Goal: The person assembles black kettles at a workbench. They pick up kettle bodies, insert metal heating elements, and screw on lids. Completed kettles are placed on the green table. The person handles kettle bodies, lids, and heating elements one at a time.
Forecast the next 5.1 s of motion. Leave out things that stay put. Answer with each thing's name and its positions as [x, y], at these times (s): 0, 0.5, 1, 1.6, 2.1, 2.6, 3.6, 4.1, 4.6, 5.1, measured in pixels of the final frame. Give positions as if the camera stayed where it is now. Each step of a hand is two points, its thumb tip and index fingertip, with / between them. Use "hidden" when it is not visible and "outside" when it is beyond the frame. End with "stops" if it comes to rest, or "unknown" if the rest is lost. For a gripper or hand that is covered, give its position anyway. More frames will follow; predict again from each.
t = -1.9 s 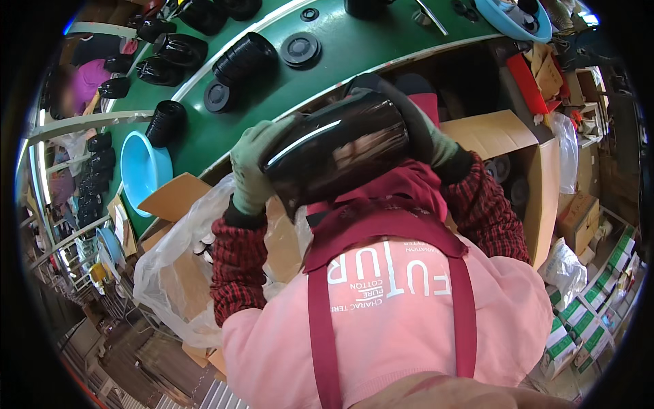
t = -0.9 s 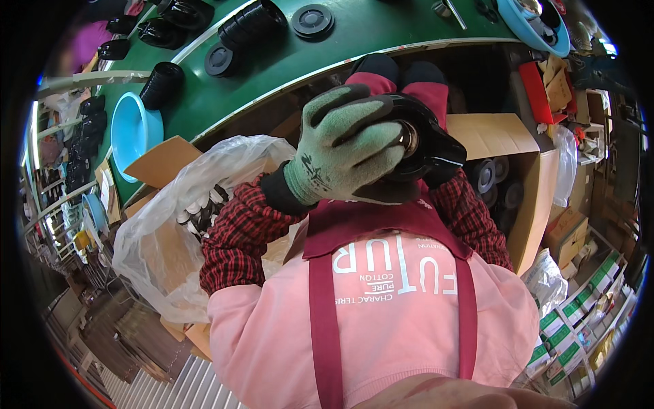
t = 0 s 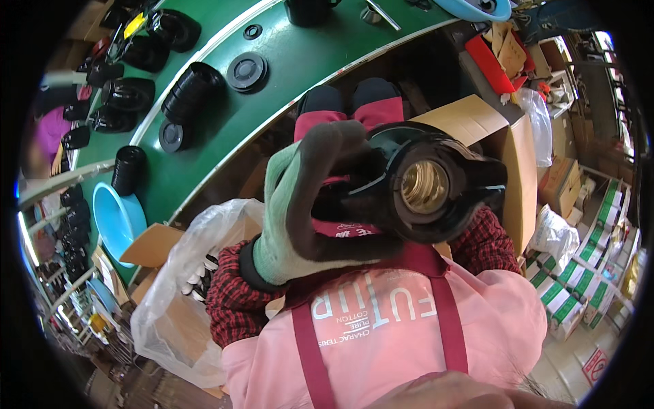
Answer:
black kettle: [421, 184] [393, 140] [385, 146] [394, 130] [356, 148] [365, 141] [351, 154] stops
metal T-handle wrench: [376, 13] [376, 13] hidden hidden [386, 14] [365, 108] [358, 126] [349, 121] [321, 130] [329, 115]
left hand: [379, 247]/[320, 121] [369, 194]/[338, 109] [330, 171]/[328, 143] [332, 156]/[339, 143] [361, 181]/[345, 134] [359, 113]/[341, 112] [358, 82]/[363, 79] [331, 105]/[310, 87] [346, 142]/[333, 130] [327, 136]/[324, 119]
right hand: [408, 160]/[397, 134] [398, 169]/[382, 137] [419, 146]/[412, 105] [413, 84]/[397, 68] [392, 23]/[402, 16] [370, 110]/[351, 95] [394, 183]/[381, 182] [325, 102]/[310, 93] [292, 117]/[284, 110] [333, 100]/[325, 91]

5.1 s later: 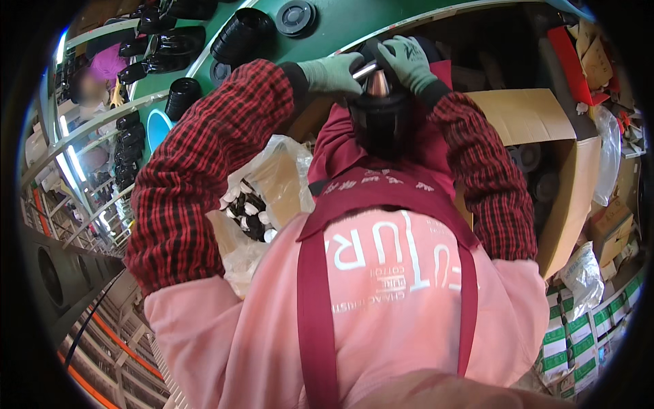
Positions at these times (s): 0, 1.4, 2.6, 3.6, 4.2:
black kettle: [380, 118] outside outside stops
black kettle: hidden outside [285, 59] [280, 118] [279, 125]
metal T-handle wrench: [374, 76] outside stops
round black base cap: [296, 17] [296, 17] [296, 17] [294, 22] [310, 32]
left hand: [363, 98]/[367, 79] [317, 82]/[302, 65] [282, 102]/[311, 79] [290, 125]/[302, 104] [271, 128]/[282, 102]
right hand: [381, 61]/[374, 51] outside [335, 52]/[317, 36] [302, 29]/[298, 10] [312, 44]/[314, 4]

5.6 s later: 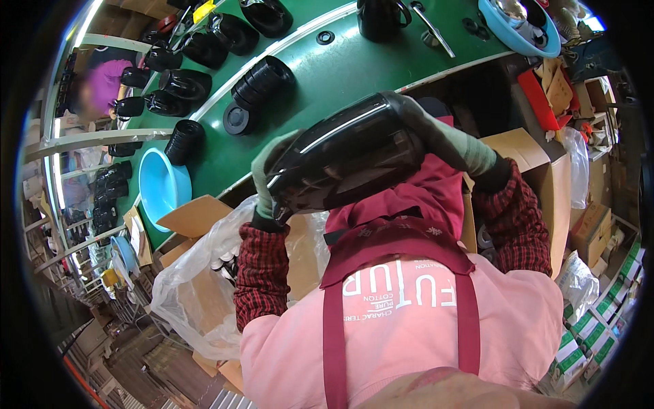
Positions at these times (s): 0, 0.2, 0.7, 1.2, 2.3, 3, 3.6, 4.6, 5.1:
black kettle: [345, 153] [347, 157] [341, 167] [352, 161] [383, 158] [358, 156] [390, 133] [436, 153] [410, 150]
round black base cap: [407, 125] [409, 134] [409, 134] [406, 131] hidden hidden hidden hidden [416, 137]
left hand: [308, 161]/[299, 135] [319, 173]/[312, 150] [312, 171]/[307, 145] [316, 178]/[307, 152] [341, 159]/[345, 131] [335, 179]/[335, 157] [369, 170]/[336, 108] [424, 215]/[417, 187] [409, 178]/[400, 132]
right hand: [407, 107]/[380, 97] [397, 122]/[381, 97] [408, 108]/[376, 102] [399, 121]/[377, 98] [429, 109]/[407, 89] [420, 128]/[404, 89] [416, 139]/[400, 124] [461, 119]/[449, 104] [428, 58]/[438, 42]

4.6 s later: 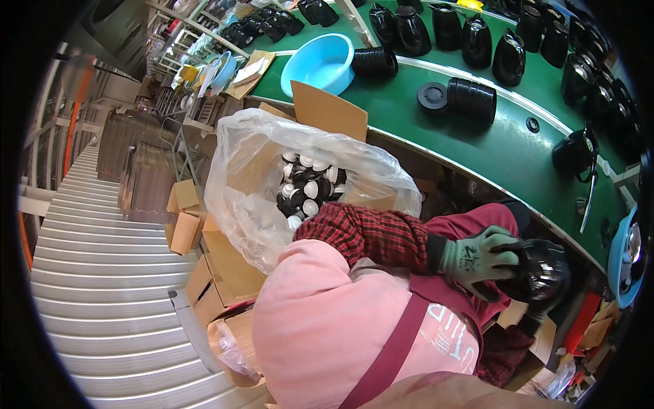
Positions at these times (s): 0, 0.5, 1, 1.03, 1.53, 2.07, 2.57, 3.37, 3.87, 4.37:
black kettle: [533, 271] [517, 251] [516, 250] [516, 250] [516, 250] [516, 250] [516, 250] [516, 250] [516, 250] [511, 170]
metal T-handle wrench: [586, 202] [589, 198] [548, 230] [544, 236] [535, 250] [525, 258] [506, 221] [513, 236] [553, 201] [552, 171]
left hand: [486, 298]/[505, 277] [489, 267]/[518, 235] [540, 218]/[555, 202] [541, 223]/[553, 209] [523, 246]/[522, 239] [549, 245]/[564, 219] [522, 246]/[521, 233] [503, 219]/[519, 221] [505, 226]/[524, 198] [494, 157]/[505, 160]
right hand: [552, 271]/[555, 254] [570, 213]/[583, 211] [539, 249]/[544, 235] [536, 251]/[541, 237] [548, 247]/[546, 233] [549, 254]/[544, 236] [495, 196]/[496, 184] [511, 243]/[519, 252] [548, 216]/[556, 216] [525, 198]/[532, 180]

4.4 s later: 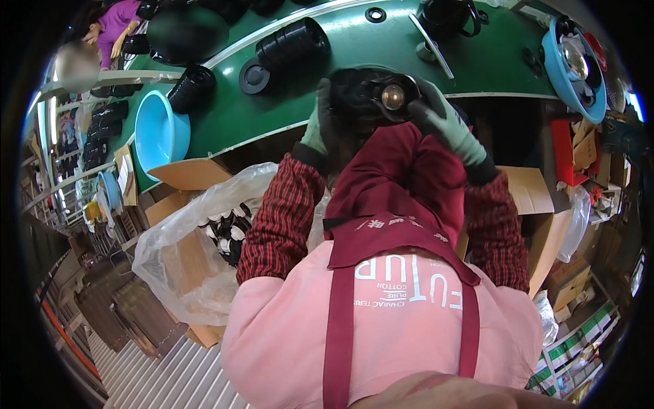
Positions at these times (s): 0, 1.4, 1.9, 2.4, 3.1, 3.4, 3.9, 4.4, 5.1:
black kettle: [370, 99] outside [366, 47] [362, 44] stops
black and white kettle lid: hidden hidden [265, 200] [352, 29] [355, 31] [357, 31] [354, 29] [353, 29] [349, 25]
left hand: [342, 98]/[364, 83] [259, 209]/[242, 212] [274, 199]/[268, 186] [362, 53]/[342, 21] [353, 55]/[359, 12] [353, 55]/[360, 12] [343, 57]/[361, 4] [339, 48]/[374, 6] [352, 40]/[350, 9]
right hand: [412, 109]/[410, 80] outside [380, 72]/[393, 60] [364, 75]/[379, 58] [358, 76]/[374, 58] stops

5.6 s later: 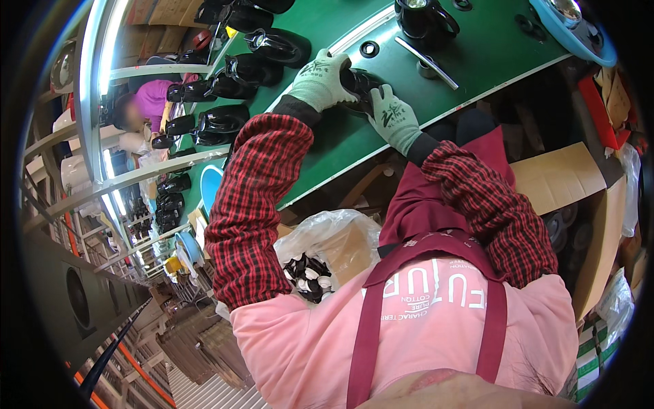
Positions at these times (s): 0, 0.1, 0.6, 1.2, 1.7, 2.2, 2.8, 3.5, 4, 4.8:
black kettle: [361, 91] [360, 93] [354, 90] [368, 98] [306, 25] [306, 25] [306, 25] [306, 25] hidden hidden
black kettle: hidden hidden hidden outside outside outside [374, 67] [402, 111] [384, 169] [340, 202]
stack of black base caps: [293, 110] [293, 110] [293, 110] [293, 110] [293, 110] [293, 110] [316, 92] [351, 85] [336, 95] [336, 95]
black and white kettle lid: [350, 80] [353, 85] [343, 84] [311, 37] [288, 8] hidden hidden hidden hidden hidden
left hand: [351, 101]/[347, 61] [347, 110]/[359, 70] [338, 65]/[316, 49] [358, 93]/[376, 83] [377, 153]/[364, 131] [345, 135]/[319, 127] [337, 94]/[308, 81] [352, 85]/[333, 81] [376, 188]/[366, 160] [350, 215]/[341, 193]
right hand: [369, 111]/[375, 97] [369, 111]/[375, 97] [372, 113]/[376, 94] [396, 94]/[384, 77] [306, 6]/outside outside [395, 84]/[391, 64] [430, 133]/[435, 109] [420, 160]/[419, 143] [328, 97]/[316, 56]

